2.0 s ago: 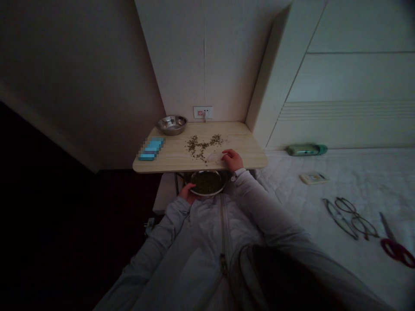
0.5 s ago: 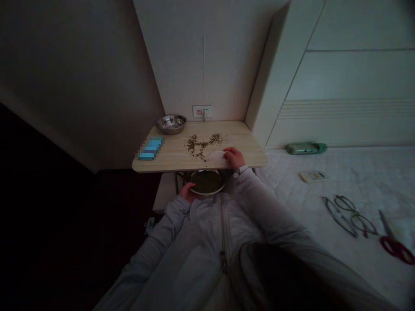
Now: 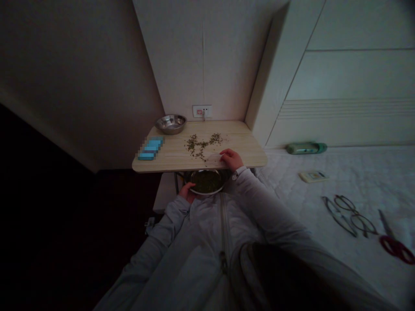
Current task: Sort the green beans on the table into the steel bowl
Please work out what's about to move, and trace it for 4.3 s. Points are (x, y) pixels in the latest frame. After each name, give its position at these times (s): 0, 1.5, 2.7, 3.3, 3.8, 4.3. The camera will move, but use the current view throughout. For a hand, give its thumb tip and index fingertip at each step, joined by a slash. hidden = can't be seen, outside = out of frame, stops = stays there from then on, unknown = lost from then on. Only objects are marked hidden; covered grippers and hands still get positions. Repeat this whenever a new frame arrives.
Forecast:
steel bowl of green beans: (207, 182) (207, 182) (207, 183) (215, 184) (219, 183) (219, 185)
clear plastic scoop: (213, 160) (216, 156) (228, 145) (233, 144) (227, 151) (228, 150)
left hand: (195, 185)/(200, 180) (195, 185)/(199, 180) (196, 185)/(200, 181) (202, 187)/(208, 181) (207, 187)/(213, 179) (207, 188)/(214, 180)
right hand: (224, 157)/(220, 155) (226, 155)/(223, 152) (237, 147)/(236, 144) (241, 146)/(240, 143) (236, 150)/(233, 147) (239, 148)/(236, 147)

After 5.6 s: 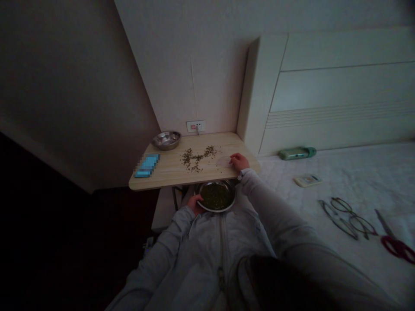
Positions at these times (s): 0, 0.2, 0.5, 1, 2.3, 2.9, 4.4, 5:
steel bowl of green beans: (216, 196) (216, 196) (216, 196) (216, 196) (209, 196) stops
clear plastic scoop: (223, 162) (222, 163) (224, 162) (222, 163) (207, 162) (204, 167) stops
left hand: (204, 201)/(210, 193) (204, 201)/(210, 192) (204, 201)/(210, 192) (204, 200)/(210, 192) (197, 201)/(203, 192) stops
right hand: (232, 159)/(230, 158) (231, 160)/(229, 159) (232, 160)/(230, 158) (231, 161)/(229, 159) (216, 160)/(214, 158) (213, 164)/(210, 162) stops

